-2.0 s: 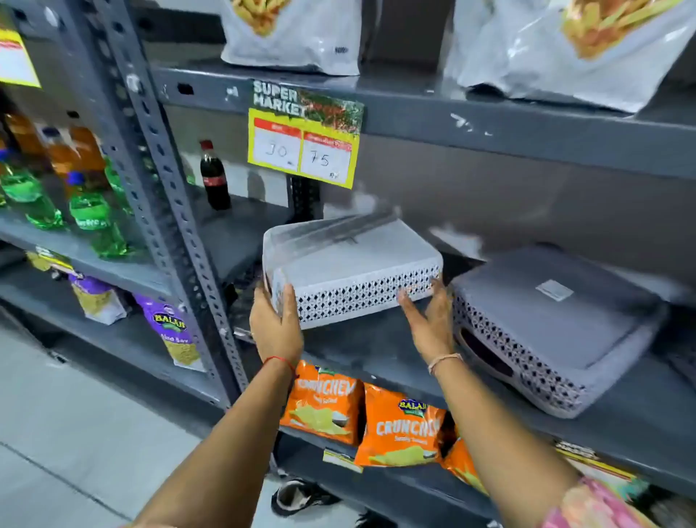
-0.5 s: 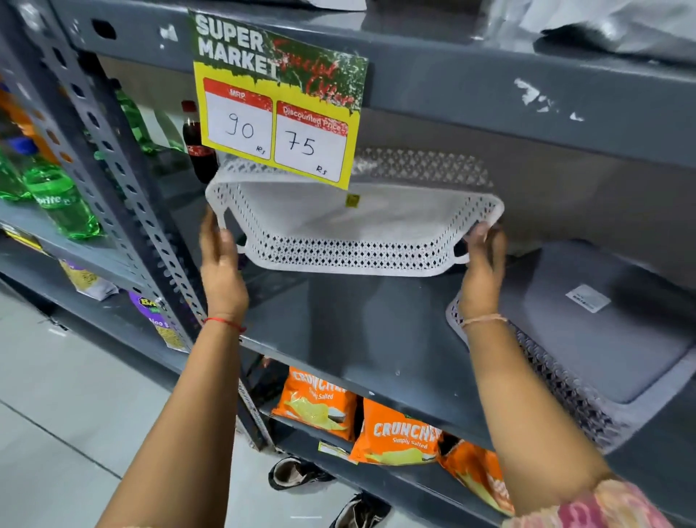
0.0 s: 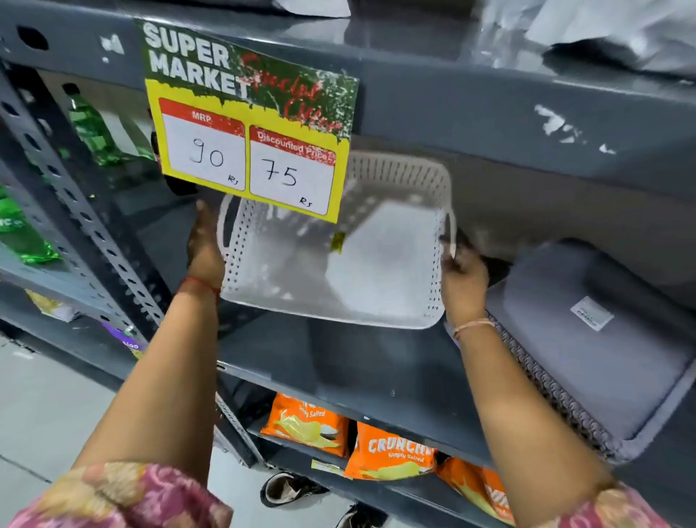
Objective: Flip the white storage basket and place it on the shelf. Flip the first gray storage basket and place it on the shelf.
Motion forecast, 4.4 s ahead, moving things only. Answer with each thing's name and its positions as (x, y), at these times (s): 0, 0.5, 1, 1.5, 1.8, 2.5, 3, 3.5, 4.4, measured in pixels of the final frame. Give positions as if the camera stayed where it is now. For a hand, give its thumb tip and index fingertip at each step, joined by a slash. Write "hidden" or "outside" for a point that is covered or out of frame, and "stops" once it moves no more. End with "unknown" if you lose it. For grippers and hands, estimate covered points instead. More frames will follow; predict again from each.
white perforated storage basket: (337, 242) (327, 282) stops
gray perforated storage basket: (589, 340) (589, 340) (589, 340) (589, 340) (581, 345) (669, 308) (600, 273) (568, 329) (547, 338)
right hand: (438, 256)/(441, 237) (435, 297)/(438, 274) (437, 293)/(465, 258) (677, 325)/outside (674, 316)/outside outside outside outside outside

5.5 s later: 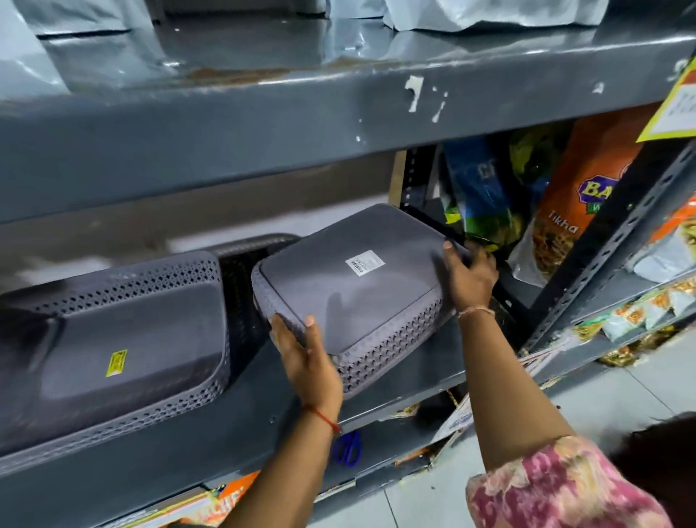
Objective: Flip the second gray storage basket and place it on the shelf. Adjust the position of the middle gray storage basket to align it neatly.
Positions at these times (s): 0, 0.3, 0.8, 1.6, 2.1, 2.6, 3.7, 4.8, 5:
gray perforated storage basket: (103, 354) (103, 354) (103, 354) (103, 354) (103, 354) (103, 354) (103, 354) (122, 326) (121, 334)
gray perforated storage basket: (361, 290) (367, 318) (368, 282) (355, 258) (357, 285) (370, 279) (370, 279) (345, 267) (346, 271)
left hand: (312, 312)/(277, 310) (277, 360)/(263, 347) (206, 299)/(255, 294) (212, 245)/(269, 251) (219, 242)/(263, 252) (197, 281)/(171, 258) outside outside outside
right hand: (446, 244)/(465, 244) (472, 300)/(485, 297) (509, 250)/(510, 245) (461, 233)/(468, 211) (436, 239)/(433, 230) (331, 266)/(366, 223) (184, 306)/(243, 286) (226, 282)/(234, 277) (226, 288)/(233, 288)

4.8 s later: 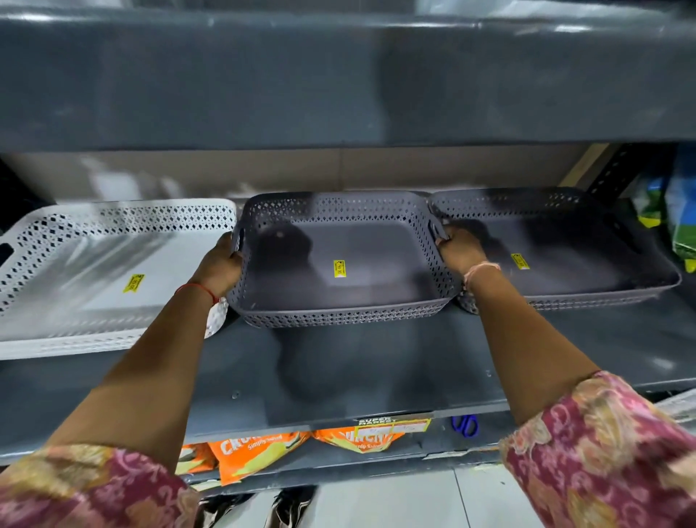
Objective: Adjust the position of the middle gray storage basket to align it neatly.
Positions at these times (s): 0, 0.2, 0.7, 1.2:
white perforated storage basket: (115, 278) (114, 282) (85, 330) (69, 346)
gray perforated storage basket: (341, 259) (342, 266) (348, 299) (347, 309)
gray perforated storage basket: (538, 250) (541, 254) (566, 283) (570, 289)
left hand: (241, 254)/(246, 245) (238, 260)/(243, 249) (230, 298)/(233, 273) (230, 310)/(233, 279)
right hand: (442, 240)/(439, 237) (447, 245)/(441, 247) (462, 280)/(457, 278) (467, 291)/(461, 277)

